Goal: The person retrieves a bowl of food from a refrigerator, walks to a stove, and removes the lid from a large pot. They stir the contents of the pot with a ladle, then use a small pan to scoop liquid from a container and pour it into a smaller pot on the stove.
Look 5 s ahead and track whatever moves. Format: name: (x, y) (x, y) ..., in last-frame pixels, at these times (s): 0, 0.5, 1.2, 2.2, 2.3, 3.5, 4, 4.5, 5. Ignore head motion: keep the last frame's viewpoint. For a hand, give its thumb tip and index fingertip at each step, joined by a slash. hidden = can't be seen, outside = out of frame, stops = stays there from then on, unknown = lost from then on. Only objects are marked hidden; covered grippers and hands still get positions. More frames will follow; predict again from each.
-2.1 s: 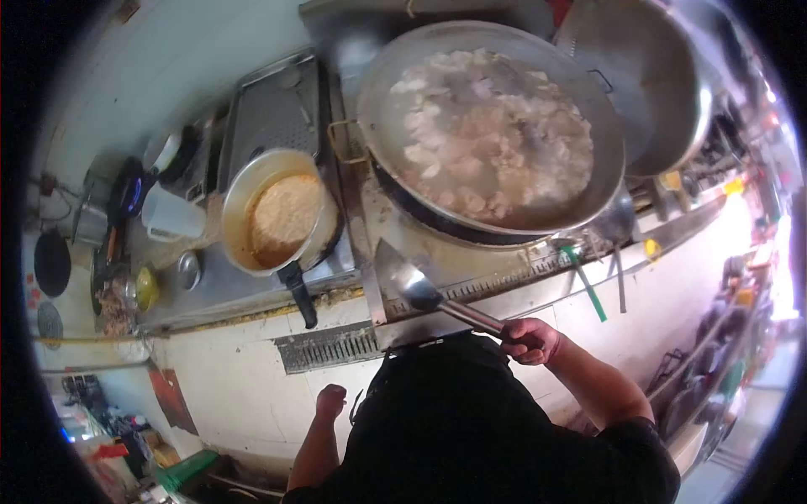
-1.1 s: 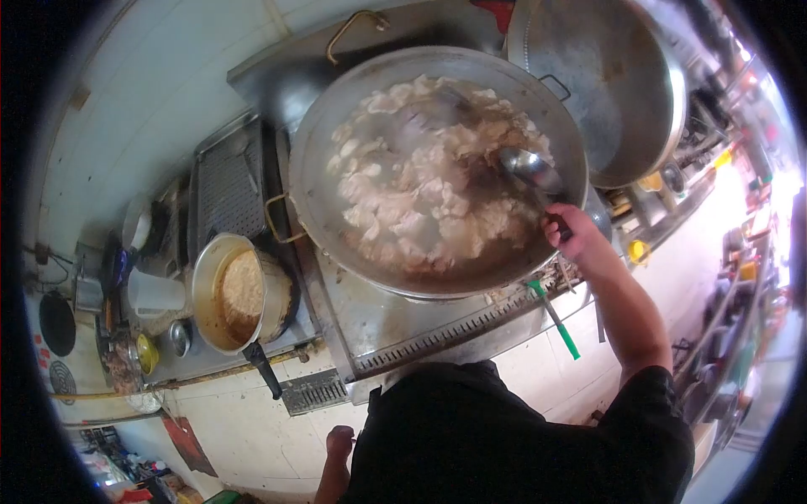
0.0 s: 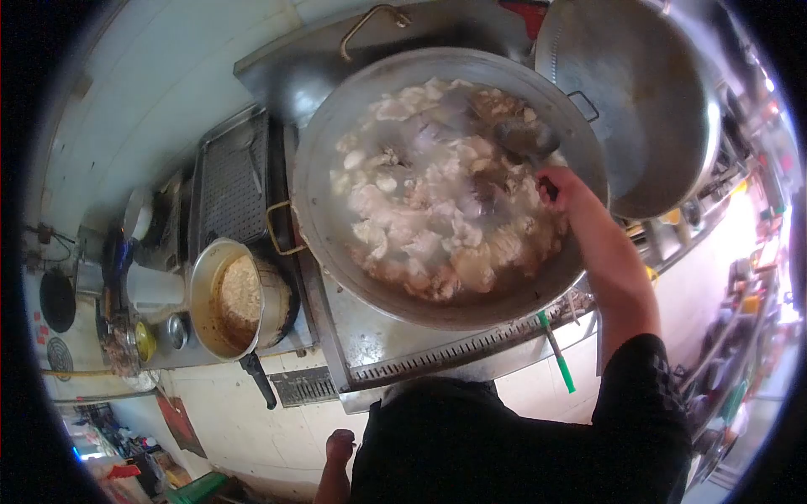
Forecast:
large steel ladle with wooden handle end: (528, 144) (495, 122) (443, 112) (444, 103) (447, 103) (377, 129) (397, 117) (414, 140) (378, 165)
right hand: (536, 175)/(542, 180) (505, 150)/(511, 155) (460, 148)/(468, 150) (449, 130)/(456, 133) (452, 134)/(459, 137) (399, 165)/(408, 167) (420, 150)/(429, 153) (455, 183)/(457, 181) (425, 207)/(421, 200)

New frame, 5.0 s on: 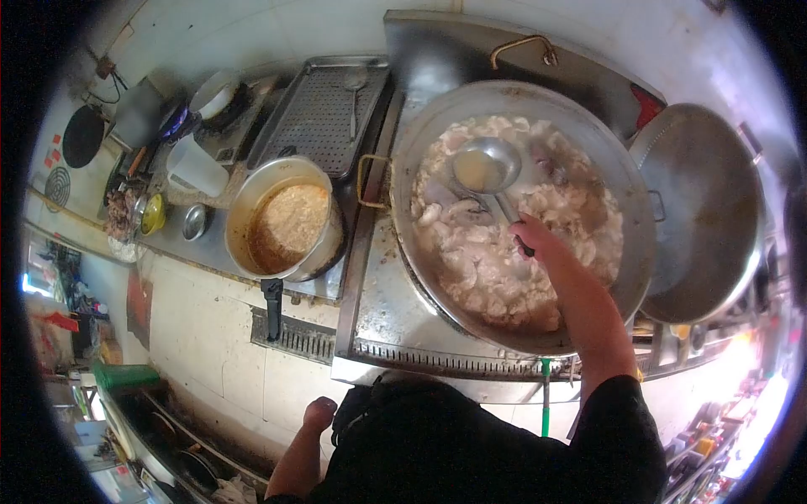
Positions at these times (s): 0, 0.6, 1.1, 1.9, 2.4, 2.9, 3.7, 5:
large steel ladle with wooden handle end: (488, 174) (475, 177) (412, 286) (368, 364) (359, 355) (554, 313) (606, 275) (541, 249)
left hand: (330, 413)/(332, 411) (329, 417)/(331, 415) (301, 411)/(301, 407) (276, 419)/(276, 413) (283, 410)/(283, 404) (306, 401)/(311, 399) (322, 404)/(323, 401) (325, 404)/(322, 398)
right hand: (512, 230)/(509, 222) (499, 249)/(497, 241) (471, 411)/(472, 373) (395, 430)/(392, 435) (413, 453)/(400, 434) (525, 373)/(523, 377) (585, 301)/(583, 308) (569, 317)/(567, 309)

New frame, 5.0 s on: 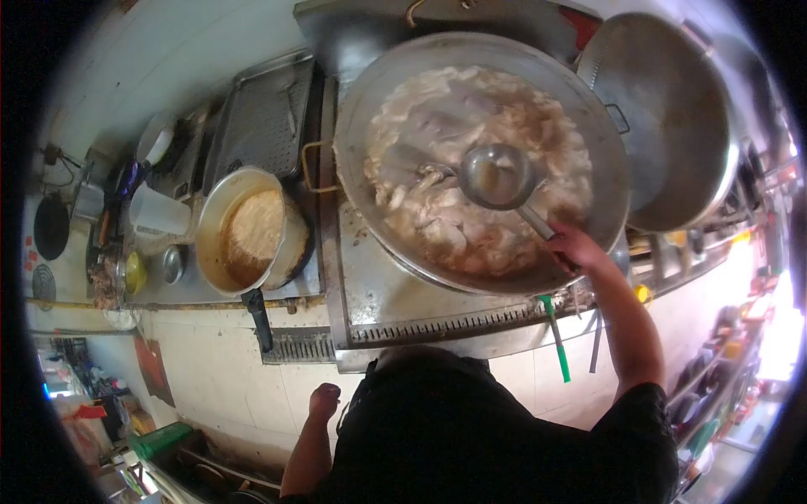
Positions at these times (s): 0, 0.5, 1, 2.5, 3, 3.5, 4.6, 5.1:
large steel ladle with wooden handle end: (502, 183) (462, 227) (415, 205) (410, 154) (344, 327) (341, 358) outside outside
left hand: (341, 401)/(337, 395) (338, 411)/(336, 405) (341, 413)/(339, 409) (337, 411)/(338, 407) (313, 419)/(315, 417) (310, 446)/(307, 444) outside (584, 487)/(586, 481)
right hand: (551, 245)/(547, 237) (540, 276)/(529, 255) (477, 254)/(474, 252) (479, 229)/(476, 211) (435, 420)/(427, 393) (409, 415)/(396, 409) outside outside

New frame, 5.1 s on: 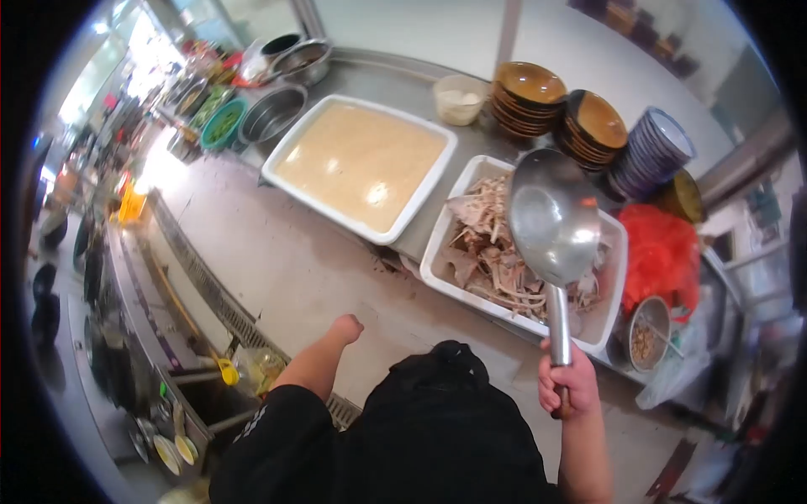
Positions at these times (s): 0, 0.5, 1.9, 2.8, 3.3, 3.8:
large steel ladle with wooden handle end: (555, 236) (391, 170) (340, 162) (534, 329) outside outside
left hand: (361, 327)/(356, 326) (327, 350)/(324, 353) (291, 295)/(291, 298) (355, 296)/(357, 293) (493, 372)/(489, 367) (580, 396)/(579, 395)
right hand: (557, 375)/(551, 350) (433, 261)/(440, 232) (340, 228)/(344, 219) (468, 447)/(480, 411) outside outside

